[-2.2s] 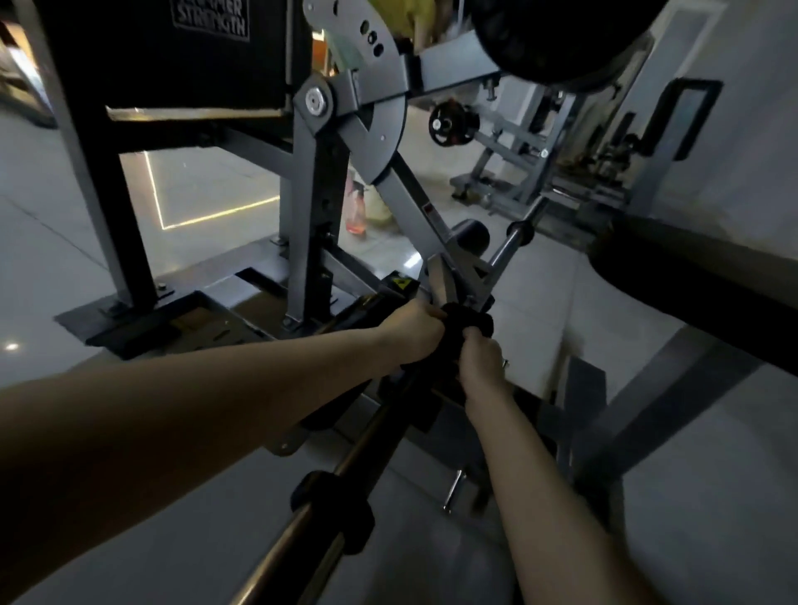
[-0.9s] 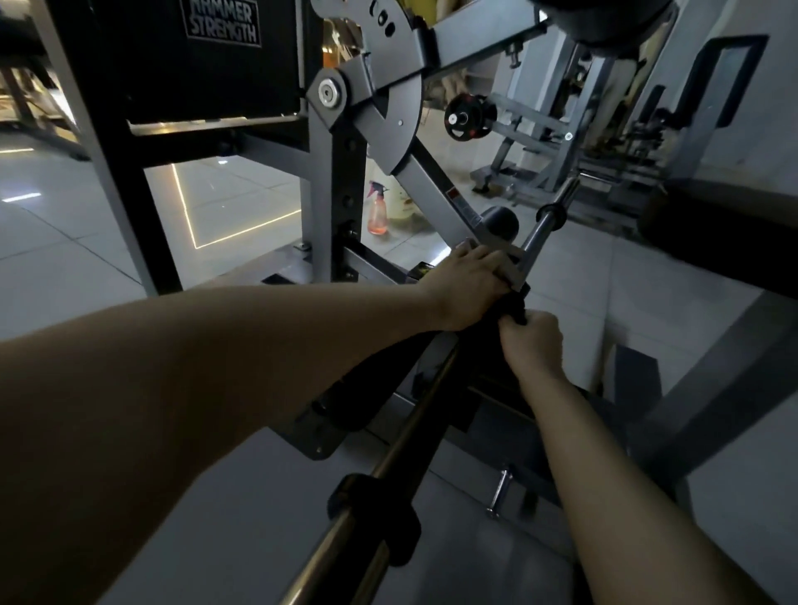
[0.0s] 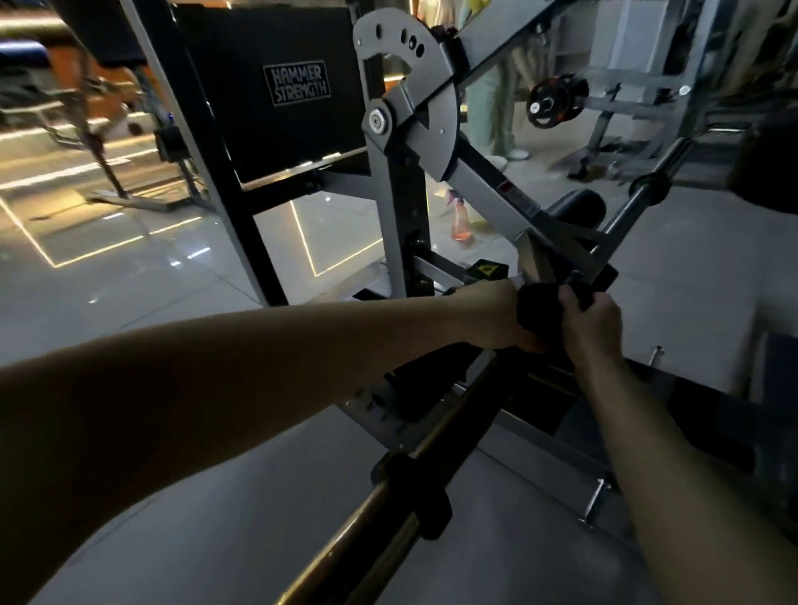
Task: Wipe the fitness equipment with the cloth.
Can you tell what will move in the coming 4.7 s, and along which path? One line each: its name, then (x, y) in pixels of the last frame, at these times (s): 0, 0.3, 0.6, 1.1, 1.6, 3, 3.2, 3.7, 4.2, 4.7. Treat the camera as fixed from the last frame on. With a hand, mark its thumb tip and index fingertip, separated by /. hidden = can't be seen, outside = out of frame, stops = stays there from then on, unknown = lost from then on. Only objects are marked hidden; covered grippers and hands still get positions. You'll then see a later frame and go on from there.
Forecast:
dark cloth: (546, 312) (544, 317) (533, 328) (431, 307) (410, 328) (384, 270) (428, 302) (426, 325) (458, 305) (398, 346)
left hand: (541, 336)/(518, 319) (532, 338)/(508, 339) (500, 322)/(487, 325) (393, 283)/(390, 296) (398, 304)/(389, 324) (379, 248)/(394, 253) (383, 293)/(397, 301) (382, 346)/(388, 377) (385, 351)/(396, 377) (387, 352)/(400, 371)
right hand: (562, 283)/(571, 300) (573, 292)/(579, 305) (540, 312)/(549, 336) (436, 275)/(461, 289) (415, 305)/(473, 310) (348, 271)/(359, 218) (426, 283)/(415, 250) (443, 323)/(410, 291) (468, 292)/(444, 280) (397, 361)/(372, 329)

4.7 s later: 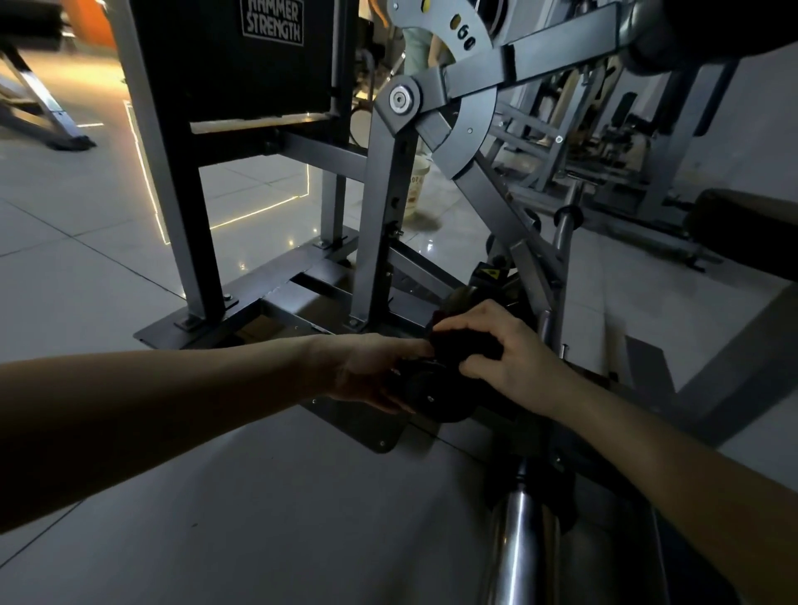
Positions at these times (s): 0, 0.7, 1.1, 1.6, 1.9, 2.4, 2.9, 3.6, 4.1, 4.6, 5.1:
dark cloth: (464, 347) (480, 316) (466, 356) (474, 302) (460, 322) (454, 329) (451, 322) (473, 301) (469, 323) (448, 336) (483, 297)
black padded roller: (449, 384) (452, 373) (453, 390) (462, 370) (453, 380) (449, 379) (444, 378) (458, 373) (451, 369) (445, 386) (457, 366)
left hand: (438, 352)/(430, 370) (446, 366)/(438, 381) (474, 376)/(436, 379) (454, 367)/(424, 378) (451, 372)/(437, 394) (467, 376)/(430, 387) (445, 367)/(438, 380) (445, 366)/(422, 373) (469, 380)/(440, 377) (446, 369)/(431, 376) (465, 364)/(436, 364)
right hand: (460, 361)/(435, 328) (479, 305)/(466, 279) (472, 351)/(448, 336) (473, 280)/(474, 282) (458, 323)/(454, 302) (461, 327)/(450, 303) (456, 323)/(444, 308) (475, 289)/(480, 279) (474, 321)/(461, 302) (446, 338)/(441, 328) (493, 281)/(490, 271)

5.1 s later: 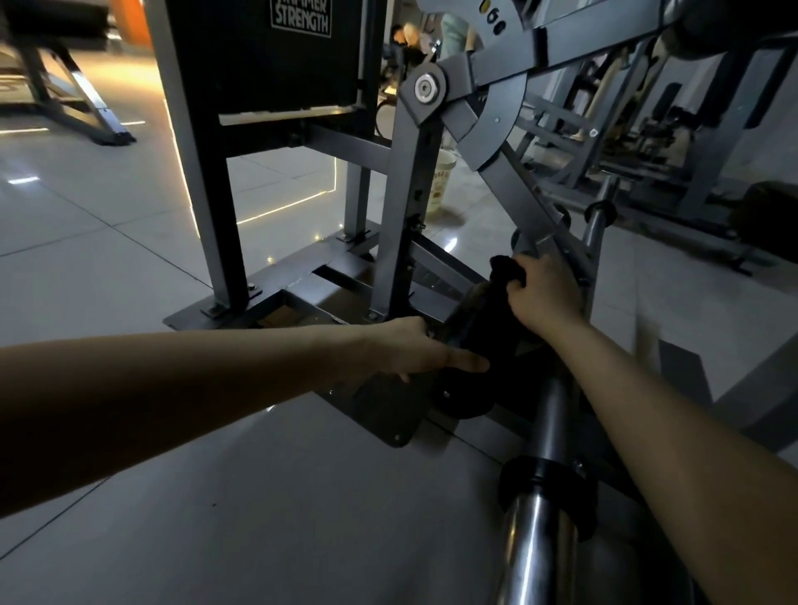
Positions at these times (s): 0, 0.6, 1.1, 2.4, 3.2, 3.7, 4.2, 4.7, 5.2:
dark cloth: (505, 293) (503, 297) (459, 327) (491, 307) (486, 308) (516, 293) (449, 324) (508, 297) (486, 300)
black padded roller: (474, 362) (481, 360) (466, 384) (466, 366) (468, 367) (471, 358) (464, 388) (467, 359) (467, 362)
left hand: (483, 360)/(453, 359) (497, 393)/(448, 346) (462, 381)/(457, 384) (474, 369)/(456, 349) (469, 376)/(448, 362) (470, 371)/(438, 362) (450, 394)/(454, 383) (461, 388)/(445, 355) (454, 390)/(453, 381)
right hand: (516, 277)/(513, 266) (517, 280)/(508, 272) (456, 325)/(446, 312) (494, 293)/(485, 289) (485, 303)/(479, 301) (529, 292)/(513, 283) (442, 328)/(439, 319) (509, 296)/(502, 285) (497, 284)/(485, 265)

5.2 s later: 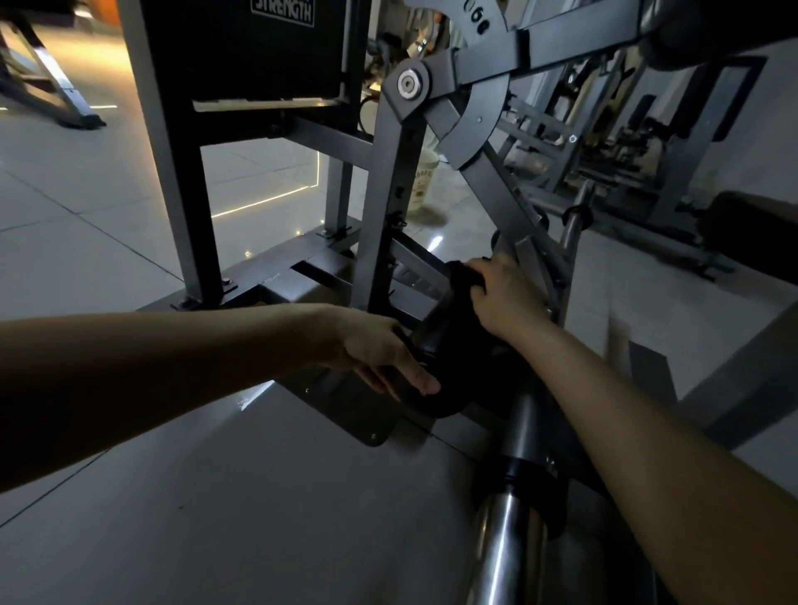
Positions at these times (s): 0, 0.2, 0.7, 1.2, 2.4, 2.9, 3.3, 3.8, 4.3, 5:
dark cloth: (465, 299) (470, 294) (456, 315) (433, 328) (484, 290) (440, 314) (402, 332) (399, 315) (397, 319) (329, 303)
black padded roller: (444, 362) (445, 360) (440, 367) (440, 388) (453, 357) (447, 370) (448, 380) stops
left hand: (431, 389)/(431, 380) (437, 389)/(429, 371) (429, 388)/(439, 370) (425, 379)/(438, 367) (440, 390)/(436, 347) (433, 398)/(444, 364) (400, 386)/(420, 357) (389, 284)/(390, 305) (382, 321)/(400, 332) (314, 306)/(329, 287)
right hand: (476, 283)/(465, 265) (485, 286)/(470, 269) (465, 308)/(448, 281) (432, 328)/(429, 313) (492, 284)/(483, 264) (443, 309)/(435, 292) (399, 334)/(390, 324) (406, 311)/(405, 319) (395, 304)/(412, 326) (439, 297)/(466, 282)

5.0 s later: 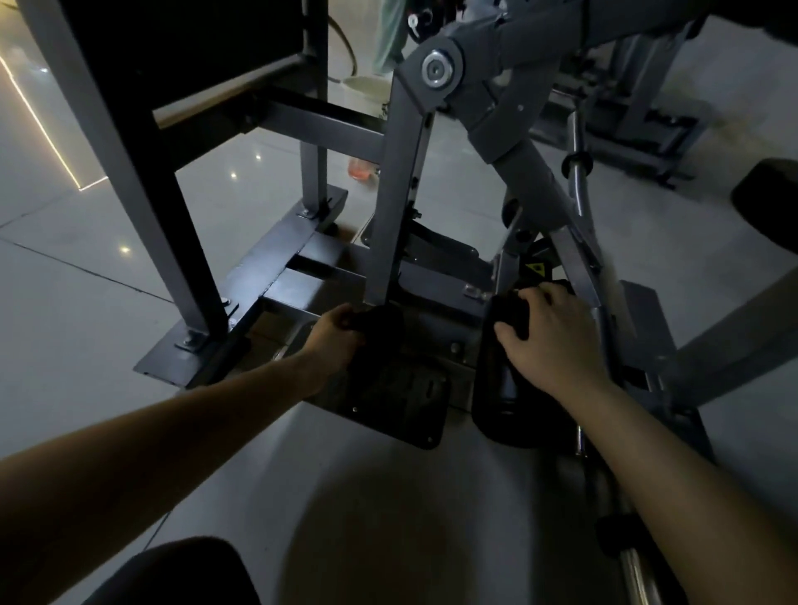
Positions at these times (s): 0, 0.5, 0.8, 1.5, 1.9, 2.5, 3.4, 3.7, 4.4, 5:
dark cloth: (374, 334) (433, 402) (409, 377) (428, 371) (315, 349) (324, 326) (445, 332) (408, 330) (346, 295) (320, 339)
left hand: (358, 341)/(370, 317) (448, 437)/(459, 414) (417, 402)/(423, 376) (437, 392)/(440, 365) (319, 370)/(318, 343) (334, 333)/(313, 314) (449, 347)/(464, 328) (392, 355)/(412, 338) (350, 331)/(358, 296) (321, 356)/(316, 329)

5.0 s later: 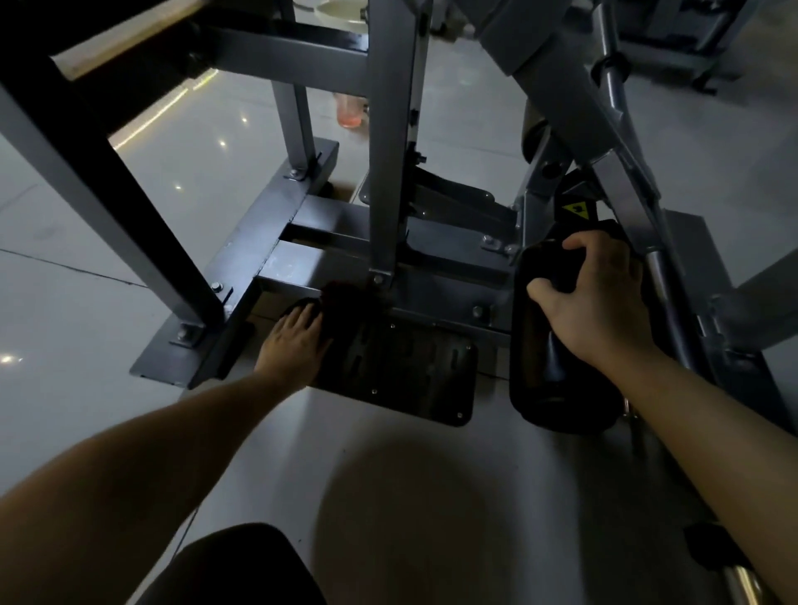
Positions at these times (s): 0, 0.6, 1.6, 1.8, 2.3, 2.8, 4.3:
dark cloth: (327, 317) (439, 382) (350, 282) (409, 57) hidden hidden hidden
left hand: (330, 336)/(320, 307) (434, 414)/(430, 404) (355, 230)/(363, 223) outside unknown
right hand: (534, 280)/(570, 241) (533, 279)/(568, 241) (536, 289)/(560, 252) (567, 72)/(534, 47) unknown

